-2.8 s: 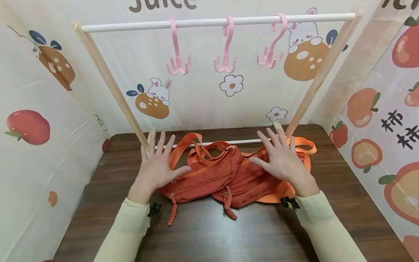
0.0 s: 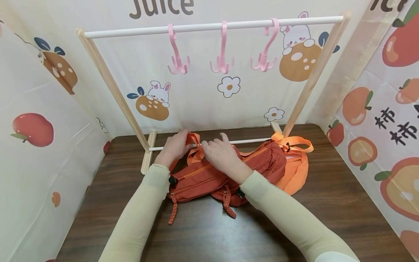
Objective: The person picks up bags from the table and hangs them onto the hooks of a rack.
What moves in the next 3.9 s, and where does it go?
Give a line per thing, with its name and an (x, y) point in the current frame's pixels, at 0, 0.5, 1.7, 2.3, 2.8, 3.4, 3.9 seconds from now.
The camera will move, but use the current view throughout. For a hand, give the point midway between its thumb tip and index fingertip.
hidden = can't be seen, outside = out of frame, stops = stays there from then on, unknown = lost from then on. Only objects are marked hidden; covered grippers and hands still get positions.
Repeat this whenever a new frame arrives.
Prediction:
rust-red waist bag: (198, 178) (198, 179) (198, 179) (198, 180) (198, 180) (197, 174) (194, 161)
left hand: (191, 140) (183, 139) (167, 124) (169, 115) (168, 111) (167, 104) (165, 88)
right hand: (206, 150) (208, 143) (208, 122) (189, 115) (186, 110) (189, 101) (190, 88)

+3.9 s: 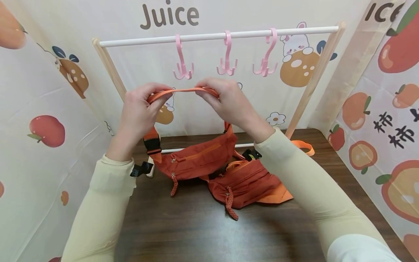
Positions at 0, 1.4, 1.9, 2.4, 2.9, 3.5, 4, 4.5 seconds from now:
rust-red waist bag: (198, 159) (196, 145) (197, 146) (197, 144) (198, 146) (197, 147) (194, 148) (193, 145)
left hand: (171, 92) (166, 60) (168, 65) (167, 62) (171, 69) (170, 78) (162, 99) (160, 118)
right hand: (195, 91) (194, 63) (195, 67) (196, 66) (196, 71) (200, 81) (209, 101) (212, 112)

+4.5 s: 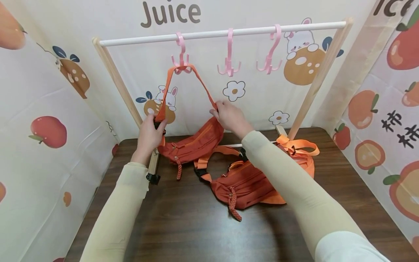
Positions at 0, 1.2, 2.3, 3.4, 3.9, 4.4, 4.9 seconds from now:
left hand: (162, 118) (156, 122) (156, 123) (198, 136) (210, 145) (211, 147) (211, 150)
right hand: (214, 111) (214, 116) (224, 126) (234, 147) (235, 153) (237, 152) (237, 149)

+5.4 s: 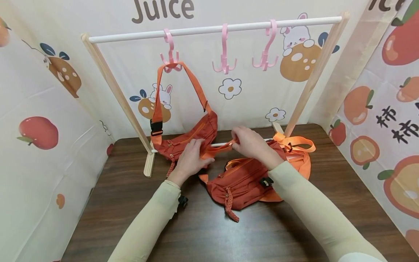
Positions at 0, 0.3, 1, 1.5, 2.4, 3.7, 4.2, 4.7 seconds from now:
rust-red waist bag: (244, 180) (244, 181) (243, 180) (241, 180) (233, 175) (228, 140) (228, 136) (229, 135)
left hand: (209, 150) (213, 150) (217, 142) (219, 138) (214, 109) (205, 58) (210, 52) (210, 54)
right hand: (235, 143) (236, 138) (234, 122) (235, 115) (236, 101) (232, 61) stops

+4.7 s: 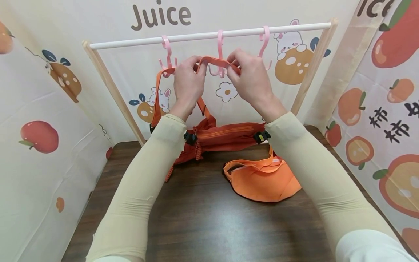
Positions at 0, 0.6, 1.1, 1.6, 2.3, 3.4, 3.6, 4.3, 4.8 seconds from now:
left hand: (207, 59) (208, 72) (207, 81) (202, 95) (202, 108) (197, 117) (196, 120) (201, 133) (216, 147)
right hand: (228, 62) (228, 69) (227, 74) (229, 81) (236, 88) (249, 104) (254, 110) (270, 142) (269, 158)

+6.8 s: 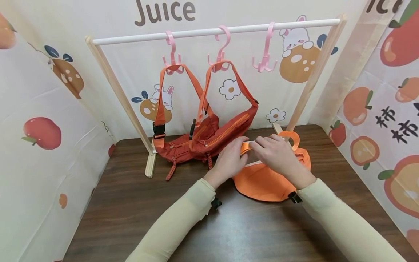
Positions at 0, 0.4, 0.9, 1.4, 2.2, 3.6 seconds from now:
bright orange waist bag: (270, 180) (269, 182) (270, 182) (265, 181) (262, 183) (261, 157)
left hand: (249, 147) (243, 143) (232, 136) (228, 129) (253, 107) (254, 76)
right hand: (254, 147) (256, 140) (271, 129) (273, 120) (266, 102) (280, 71)

